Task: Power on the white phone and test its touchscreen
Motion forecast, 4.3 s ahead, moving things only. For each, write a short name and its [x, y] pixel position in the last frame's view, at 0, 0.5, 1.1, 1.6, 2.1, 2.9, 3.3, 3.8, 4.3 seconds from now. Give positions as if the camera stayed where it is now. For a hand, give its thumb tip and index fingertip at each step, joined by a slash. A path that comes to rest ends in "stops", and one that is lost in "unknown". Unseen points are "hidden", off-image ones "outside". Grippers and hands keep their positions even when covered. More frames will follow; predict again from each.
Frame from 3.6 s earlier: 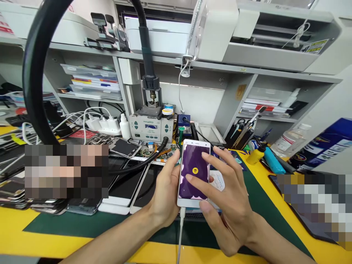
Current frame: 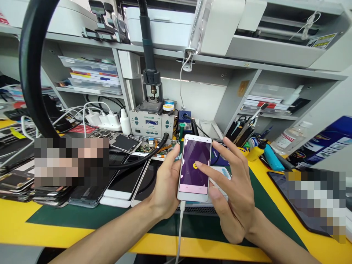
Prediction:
white smartphone: [195, 169] [195, 168] [195, 168] [194, 168] [191, 161] stops
left hand: [181, 146]/[209, 154] [182, 146]/[209, 155] [181, 146]/[209, 155] [180, 146]/[208, 156] [183, 145]/[204, 154] [183, 146]/[204, 152] [183, 146]/[203, 151] stops
right hand: [216, 189]/[200, 167] [213, 190]/[196, 170] [215, 189]/[199, 167] [221, 179]/[206, 161] [208, 171]/[207, 141] [192, 181]/[197, 149] [194, 186]/[198, 148] [198, 180]/[197, 148] [196, 182]/[196, 149]

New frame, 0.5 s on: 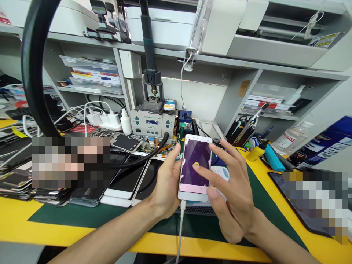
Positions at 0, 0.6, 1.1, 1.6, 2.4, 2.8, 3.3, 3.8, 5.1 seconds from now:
white smartphone: [196, 168] [195, 168] [195, 167] [191, 161] [193, 163] stops
left hand: [182, 146]/[210, 155] [181, 146]/[210, 155] [180, 146]/[209, 156] [183, 145]/[205, 153] [183, 146]/[205, 152] [183, 146]/[203, 151] stops
right hand: [213, 190]/[197, 170] [215, 189]/[199, 167] [222, 179]/[206, 161] [209, 171]/[208, 141] [193, 181]/[197, 149] [194, 185]/[198, 147] [198, 180]/[197, 148] [196, 182]/[196, 148] [192, 180]/[197, 150]

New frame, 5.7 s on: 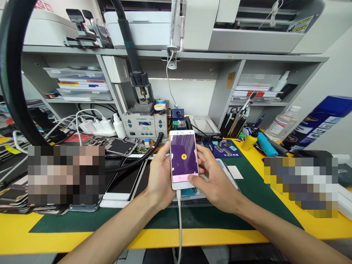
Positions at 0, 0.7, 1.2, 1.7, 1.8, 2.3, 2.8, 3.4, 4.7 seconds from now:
white smartphone: [184, 159] [184, 159] [185, 160] [185, 160] [185, 160] [185, 160] [184, 159] [182, 159] outside
white multi-head charging cable: [180, 219] [180, 219] [180, 219] [179, 220] [179, 220] [179, 221] [179, 218] [177, 217] [223, 190]
left hand: [172, 143]/[193, 146] [172, 143]/[194, 145] [172, 143]/[193, 146] [173, 144]/[193, 147] [173, 144]/[194, 147] [173, 143]/[198, 148] [171, 142]/[195, 145] [170, 142]/[192, 146] outside
right hand: [188, 173]/[187, 146] [188, 176]/[188, 143] [194, 166]/[188, 144] [190, 166]/[186, 147] [191, 166]/[186, 146] [198, 158]/[188, 145] [206, 152]/[200, 135] [202, 176]/[186, 167] outside/[222, 259]

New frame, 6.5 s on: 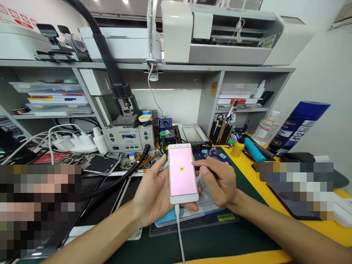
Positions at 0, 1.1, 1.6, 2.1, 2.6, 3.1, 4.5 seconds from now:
white smartphone: [182, 173] [168, 166] [176, 168] [178, 170] [185, 168] [182, 169] [181, 170]
white multi-head charging cable: [179, 233] [166, 234] [172, 228] [174, 228] [180, 223] stops
left hand: [169, 157]/[194, 160] [148, 150]/[181, 153] [155, 151]/[186, 154] [161, 154]/[188, 155] [168, 151]/[191, 152] [166, 154]/[190, 155] [169, 156]/[187, 155]
right hand: [204, 170]/[193, 167] [192, 216]/[182, 187] [193, 174]/[190, 150] [199, 182]/[189, 172] [201, 186]/[192, 174] [199, 190]/[189, 175] [199, 188]/[189, 172]

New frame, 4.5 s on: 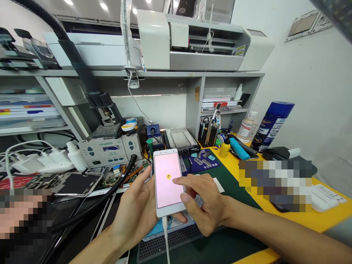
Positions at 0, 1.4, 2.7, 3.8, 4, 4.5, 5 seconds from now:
white multi-head charging cable: [167, 241] [164, 249] [166, 255] [167, 245] [169, 248] [165, 251] [166, 251]
left hand: [155, 168]/[175, 163] [157, 181]/[175, 164] [154, 175]/[174, 165] [158, 174]/[168, 162] [157, 173]/[170, 163] [156, 173]/[174, 163] [156, 172]/[173, 162]
right hand: [186, 199]/[175, 183] [189, 191]/[177, 187] [184, 208]/[189, 203] [189, 211]/[191, 205] [188, 201]/[195, 207] [187, 196]/[178, 194] [183, 194]/[169, 178]

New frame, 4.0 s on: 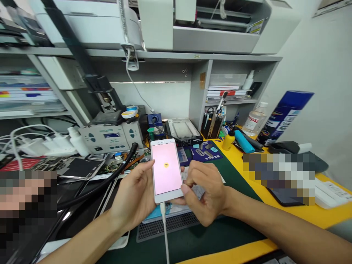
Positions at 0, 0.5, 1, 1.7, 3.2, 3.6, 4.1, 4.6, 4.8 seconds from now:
right hand: [187, 190]/[194, 196] [187, 184]/[177, 182] [182, 183]/[168, 166] [181, 182]/[169, 162] [184, 181]/[174, 166] [183, 180]/[173, 168] [186, 178]/[176, 165] [186, 183]/[174, 175] [184, 184]/[173, 174]

